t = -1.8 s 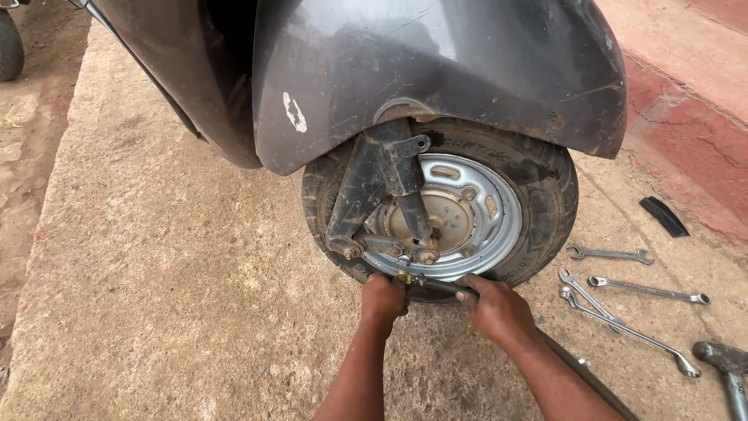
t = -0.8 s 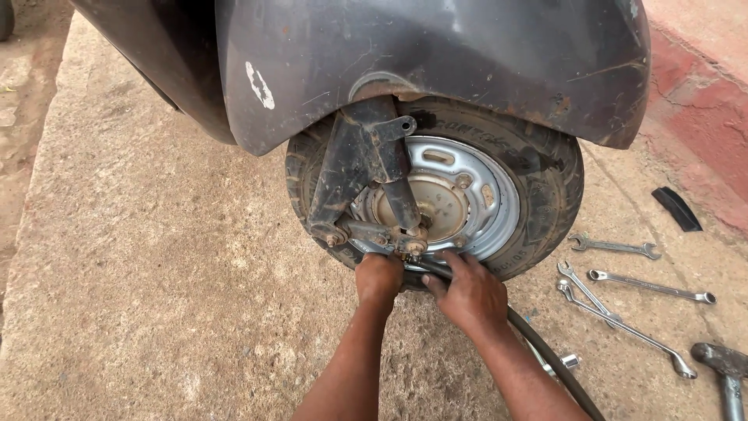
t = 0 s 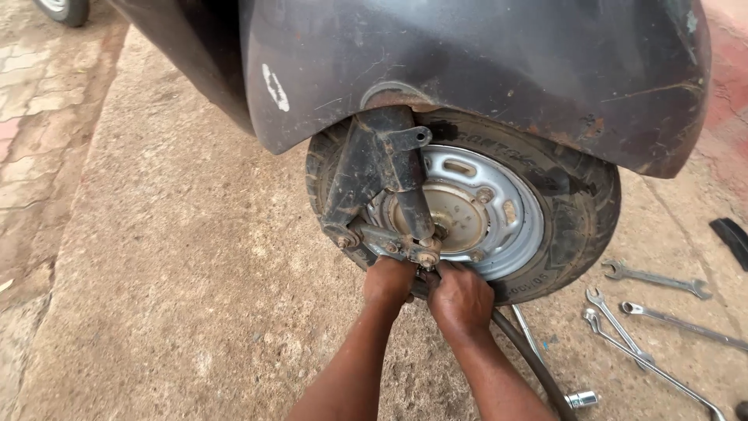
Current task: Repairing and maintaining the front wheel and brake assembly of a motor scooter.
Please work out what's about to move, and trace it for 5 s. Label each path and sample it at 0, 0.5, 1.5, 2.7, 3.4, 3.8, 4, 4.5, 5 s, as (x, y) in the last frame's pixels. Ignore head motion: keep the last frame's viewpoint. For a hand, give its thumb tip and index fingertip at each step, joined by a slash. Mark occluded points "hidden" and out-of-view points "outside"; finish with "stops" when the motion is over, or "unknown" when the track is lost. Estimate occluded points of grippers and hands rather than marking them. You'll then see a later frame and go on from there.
black air hose with brass nozzle: (430, 274) (436, 262) (461, 288) (524, 395) (524, 395) hidden hidden hidden outside
scooter front wheel with silver rim: (460, 213) (460, 213) (460, 213) (460, 213) (451, 189) (464, 202) (463, 200) (458, 197) (472, 204)
left hand: (413, 262)/(409, 279) (362, 243)/(322, 222) (385, 261)/(368, 259) (444, 349)/(426, 317) (315, 181)/(312, 181) (306, 138)/(337, 141) (303, 123)/(341, 143) (289, 133)/(315, 152) (328, 244)/(328, 250)
right hand: (428, 275)/(438, 269) (427, 275)/(440, 269) (435, 308)/(456, 292) (470, 327)/(482, 309) (485, 151)/(565, 122) (543, 181)/(610, 147) (553, 193)/(603, 156) (492, 171)/(560, 123) (499, 419)/outside

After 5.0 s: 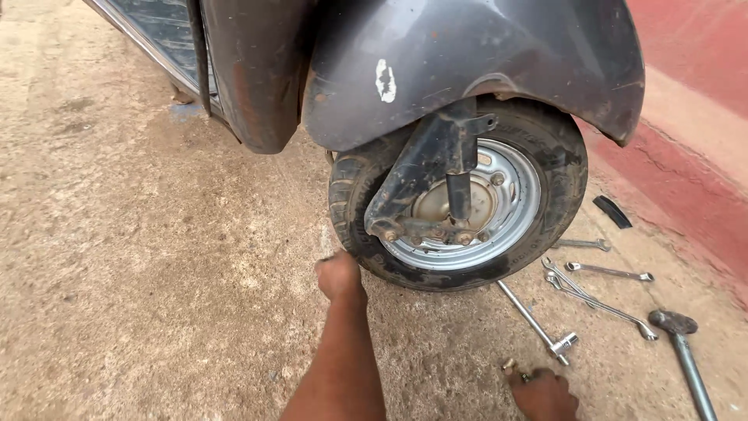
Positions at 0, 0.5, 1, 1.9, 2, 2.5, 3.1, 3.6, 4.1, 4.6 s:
black air hose with brass nozzle: (525, 378) (440, 263) (433, 260) (440, 253) (440, 254) (439, 253) (434, 251) (436, 251) (444, 247) (460, 251)
left hand: (340, 254)/(335, 262) (439, 268)/(439, 267) (430, 253)/(436, 263) (425, 255)/(377, 269) (427, 257)/(375, 253) (429, 253)/(365, 258) (426, 250)/(363, 257) (426, 252)/(360, 260) (380, 226)/(335, 216) (380, 223)/(324, 199)
right hand: (508, 370)/(533, 372) (453, 266)/(459, 255) (450, 261)/(453, 247) (443, 255)/(456, 254) (441, 256)/(455, 256) (437, 259)/(453, 258) (436, 254)/(451, 250) (437, 255)/(451, 250) (434, 251)/(449, 246) (441, 252)/(455, 249)

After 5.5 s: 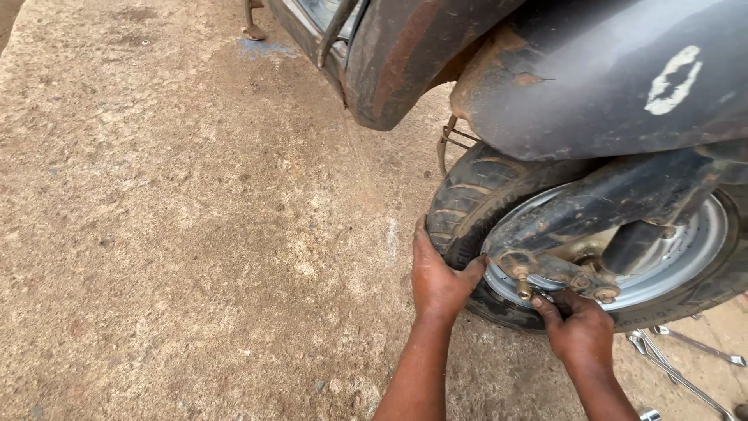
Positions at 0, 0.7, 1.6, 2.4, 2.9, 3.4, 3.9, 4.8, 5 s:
black air hose with brass nozzle: (546, 297) (559, 305) (601, 347) (586, 336) (597, 320) (596, 322) (598, 321) (591, 318) (592, 343)
scooter front wheel with silver rim: (601, 243) (590, 238) (608, 251) (618, 250) stops
left hand: (486, 259)/(421, 212) (537, 292)/(523, 297) (541, 290)/(525, 310) (541, 293)/(519, 311) (541, 287)/(528, 317) (537, 289)/(525, 318) (543, 290)/(528, 320) (542, 288)/(525, 318) (517, 290)/(528, 315)
right hand: (535, 300)/(550, 300) (545, 308)/(559, 300) (714, 307)/(731, 281) (590, 346)/(584, 345) (604, 337)/(610, 327) (600, 339)/(596, 318) (599, 339)/(597, 319) (594, 337)/(592, 316) (596, 356)/(586, 342)

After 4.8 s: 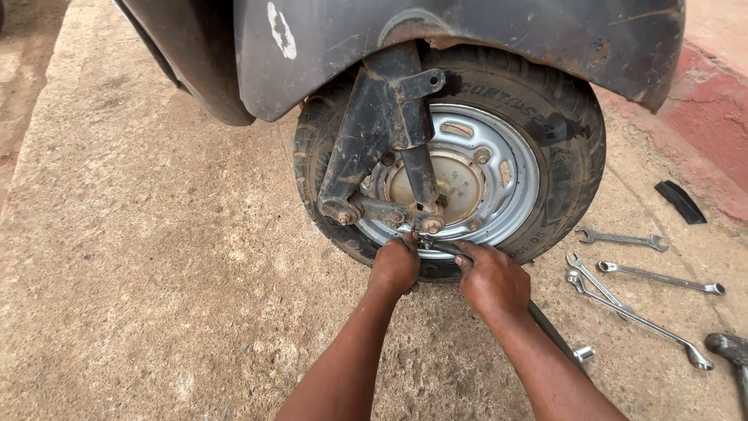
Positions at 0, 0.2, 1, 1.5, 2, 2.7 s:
black air hose with brass nozzle: (446, 247) (463, 271) (546, 356) stops
scooter front wheel with silver rim: (448, 180) (448, 180) (453, 184) (456, 213) (421, 284) (412, 318)
left hand: (414, 230)/(412, 260) (391, 235)/(413, 257) (427, 261)/(411, 236) (390, 187)/(348, 212) (361, 187)/(366, 192) (331, 170)/(356, 183)
right hand: (459, 265)/(463, 247) (474, 284)/(476, 275) (607, 187)/(565, 189) (612, 228)/(602, 230) (393, 313)/(450, 272) (512, 186)/(509, 181)

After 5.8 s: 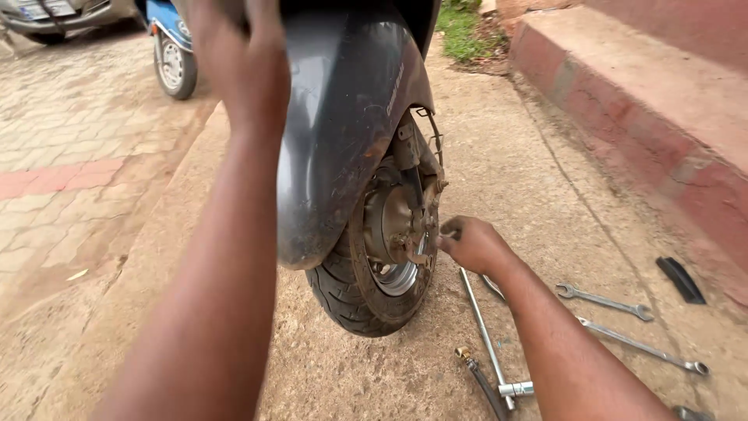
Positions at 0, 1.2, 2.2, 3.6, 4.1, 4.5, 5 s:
black air hose with brass nozzle: (485, 386) (485, 386) (393, 295) (446, 338) (458, 292) (442, 292) (451, 289)
scooter front wheel with silver rim: (374, 240) (413, 219) (385, 210) stops
left hand: outside (413, 244)/(391, 223) (312, 216)/(322, 222) (381, 295)/(387, 281) (423, 322)/(428, 313) (400, 304)/(402, 294) (401, 287)/(398, 293)
right hand: (435, 244)/(441, 235) (426, 378)/(444, 365) (395, 278)/(448, 288) (354, 256)/(373, 248) (392, 238)/(416, 230) (404, 252)/(423, 242) (403, 241)/(424, 231)

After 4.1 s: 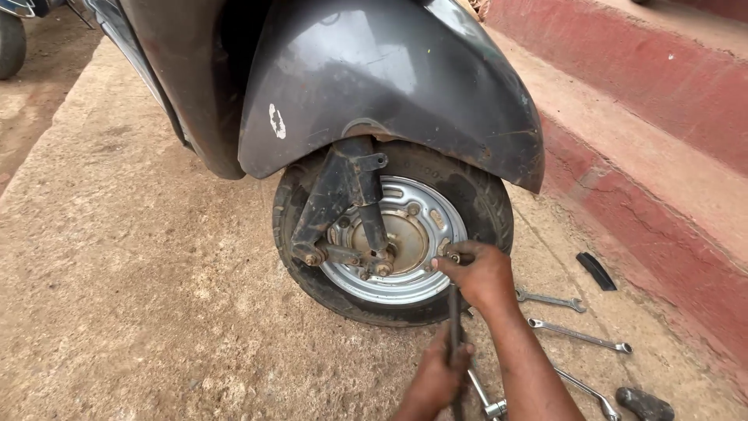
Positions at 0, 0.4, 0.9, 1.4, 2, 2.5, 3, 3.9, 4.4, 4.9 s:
black air hose with brass nozzle: (455, 306) (433, 308) (438, 302) (438, 304) (447, 297) (444, 304) (445, 306) (438, 305) stops
left hand: (472, 348)/(469, 338) (428, 332)/(424, 321) (426, 315)/(418, 320) (317, 297)/(321, 312) (261, 190)/(283, 195) (296, 214)/(316, 221) (296, 226)/(319, 228) (288, 220)/(277, 202) stops
right hand: (431, 268)/(447, 257) (437, 280)/(451, 267) (432, 269)/(451, 256) (423, 259)/(440, 250) (431, 255)/(479, 224) (429, 259)/(506, 213) (426, 255)/(502, 208) (424, 257)/(498, 209) (423, 262)/(492, 216) (424, 261)/(492, 214)

